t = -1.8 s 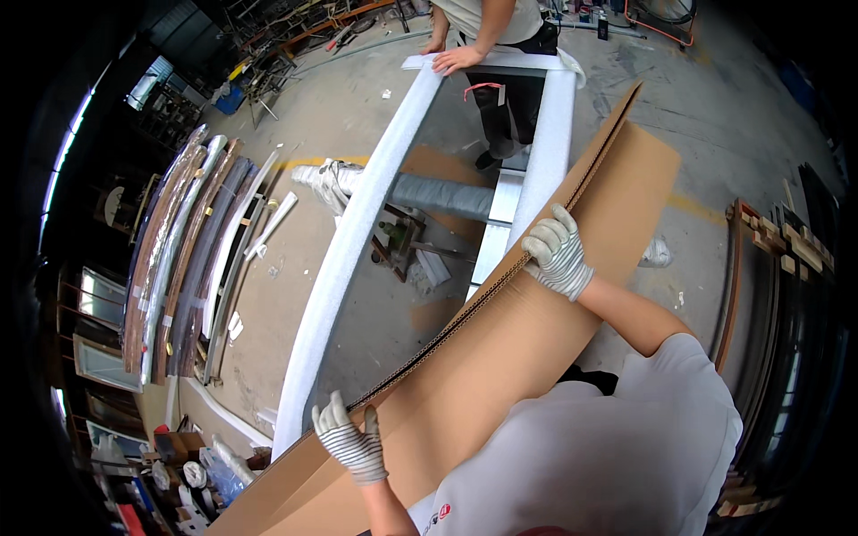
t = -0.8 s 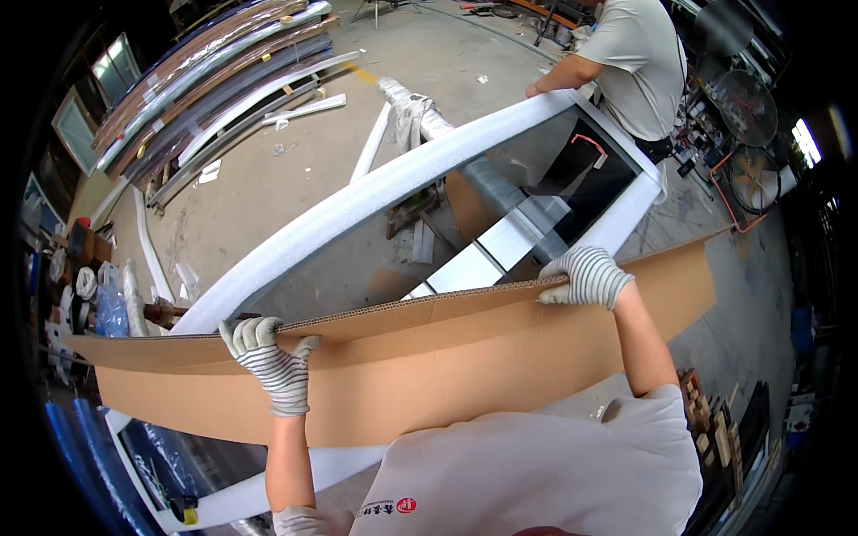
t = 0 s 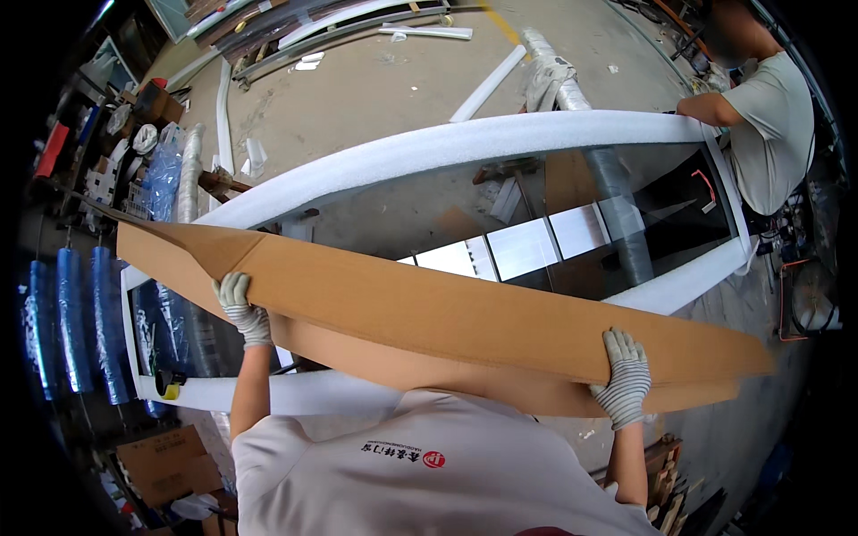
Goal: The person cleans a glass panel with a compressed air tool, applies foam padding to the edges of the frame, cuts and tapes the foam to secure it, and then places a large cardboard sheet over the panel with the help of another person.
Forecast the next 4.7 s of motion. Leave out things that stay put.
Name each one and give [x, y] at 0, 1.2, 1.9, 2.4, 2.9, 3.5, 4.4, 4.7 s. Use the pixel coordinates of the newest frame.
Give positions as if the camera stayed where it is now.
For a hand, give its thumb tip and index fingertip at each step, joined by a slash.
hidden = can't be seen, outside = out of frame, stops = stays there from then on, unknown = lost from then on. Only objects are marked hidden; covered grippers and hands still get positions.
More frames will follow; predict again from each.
long creased cardboard sheet: [429, 328] [363, 321] [418, 332] [429, 327] [436, 332] [443, 300] [428, 381] [342, 371]
long creased cardboard sheet: [429, 328] [363, 321] [418, 332] [429, 327] [436, 332] hidden hidden hidden
left hand: [251, 288]/[244, 279] [226, 244]/[200, 265] [249, 276]/[243, 258] [247, 274]/[240, 260] [234, 280]/[236, 272] [291, 347]/[271, 341] [313, 400]/[306, 381] [270, 423]/[253, 409]
right hand: [592, 379]/[612, 336] [592, 347]/[625, 314] [573, 365]/[605, 328] [560, 368]/[589, 345] [504, 419]/[518, 396] [550, 396]/[553, 372] [556, 440]/[553, 428] [451, 452]/[438, 441]

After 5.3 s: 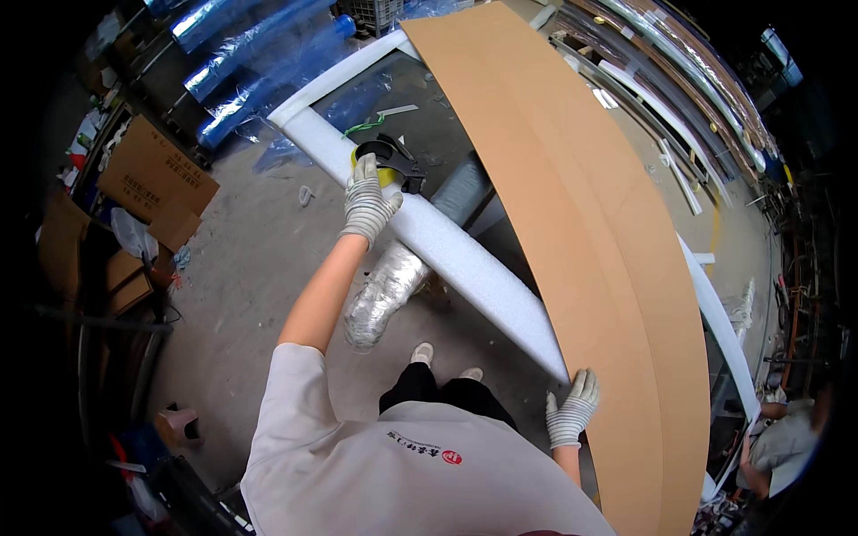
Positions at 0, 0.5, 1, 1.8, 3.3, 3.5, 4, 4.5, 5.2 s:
long creased cardboard sheet: [597, 255] [585, 228] [580, 215] [621, 259] [628, 432] [615, 416] [567, 365] [559, 350] [549, 291]
tape dispenser with yellow roll: [385, 163] [361, 134] [381, 98] [381, 99] [381, 99] [381, 99] [381, 99] [381, 99] hidden
left hand: [395, 196]/[371, 157] [359, 158]/[358, 143] [383, 121]/[380, 107] [515, 184]/[545, 162] [334, 236]/[354, 224] [291, 225]/[305, 213] [285, 245]/[293, 239] [277, 200]/[289, 198] [276, 144]/[283, 132]
right hand: [552, 397]/[585, 370] [550, 380]/[583, 347] [557, 385]/[592, 354] [608, 405]/[616, 391] [591, 504]/[594, 500] [588, 481]/[591, 477] [503, 432]/[535, 422] [525, 435]/[557, 418] [527, 411]/[573, 399]

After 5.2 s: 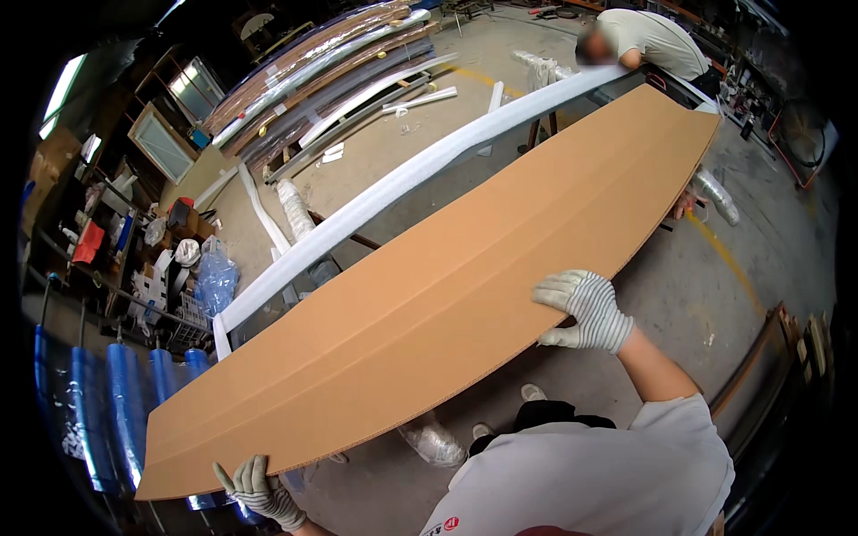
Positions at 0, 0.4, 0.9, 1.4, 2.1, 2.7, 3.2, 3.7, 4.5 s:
long creased cardboard sheet: [429, 306] [361, 329] [314, 357] [314, 363] [391, 285] [343, 328] [327, 317] [371, 303] [423, 334]
left hand: [265, 464]/[258, 456] [312, 437]/[300, 431] [336, 457]/[315, 450] [329, 448]/[319, 439] [279, 429]/[291, 426] [316, 443]/[321, 426] [322, 430]/[310, 415] [337, 387]/[324, 356] [333, 475]/[334, 450]
right hand: [539, 341]/[542, 294] [491, 343]/[487, 313] [445, 380]/[428, 358] [445, 374]/[444, 361] [413, 353]/[413, 347] [412, 358]/[412, 345] [388, 336]/[370, 320] [434, 343]/[431, 339] [513, 357]/[500, 352]

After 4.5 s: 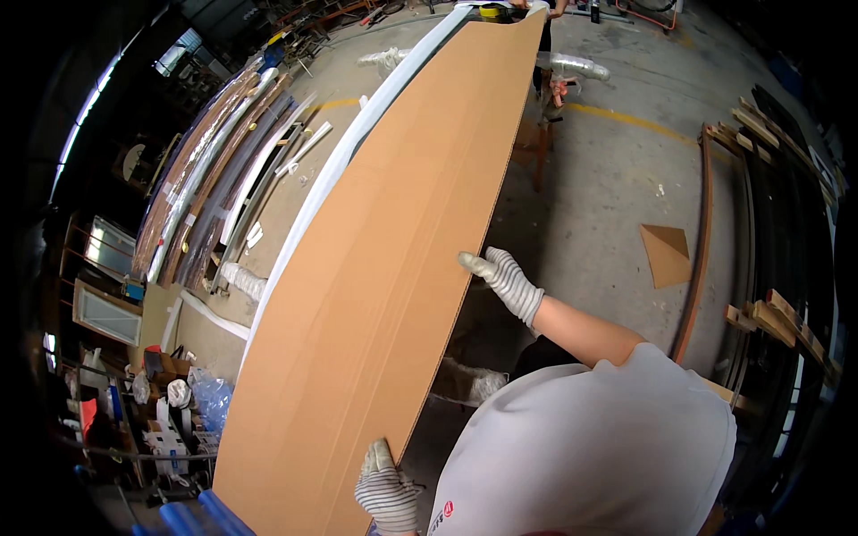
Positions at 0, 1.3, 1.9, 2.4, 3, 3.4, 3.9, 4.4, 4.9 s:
long creased cardboard sheet: [389, 275] [585, 249] [532, 244] [463, 421] [424, 432] [399, 458] [391, 468] [427, 417] [403, 457]
left hand: [393, 464]/[380, 438] [494, 515]/[475, 498] [479, 468]/[469, 456] outside outside outside outside outside outside
right hand: [472, 250]/[463, 260] [637, 142]/[632, 141] [567, 167]/[574, 163] [548, 307]/[557, 278] [524, 323]/[545, 287] [446, 406]/[486, 381] [392, 497]/[432, 477] [387, 531]/[405, 505] [390, 534]/[411, 522]

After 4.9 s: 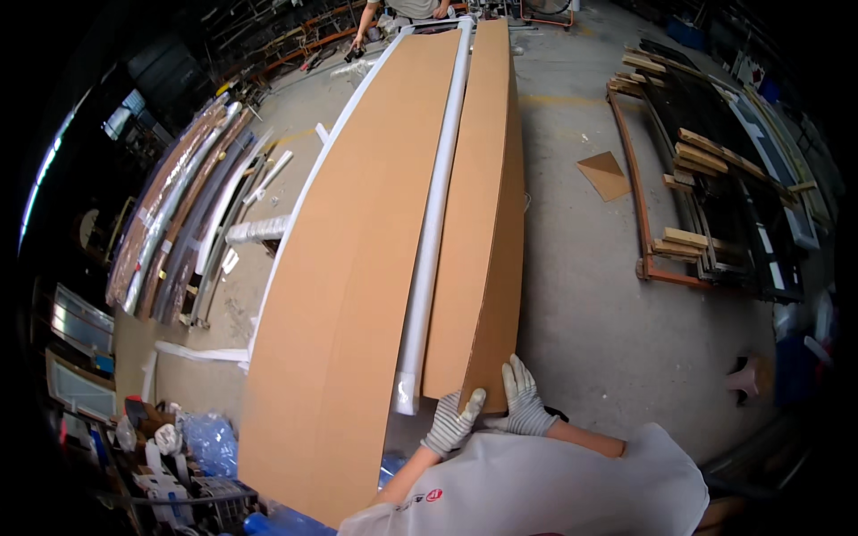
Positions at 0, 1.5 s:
long creased cardboard sheet: [483, 228] [503, 305]
left hand: [482, 393]/[482, 394] [402, 400]/[389, 386]
right hand: [488, 414]/[509, 363] [516, 416]/[525, 405]

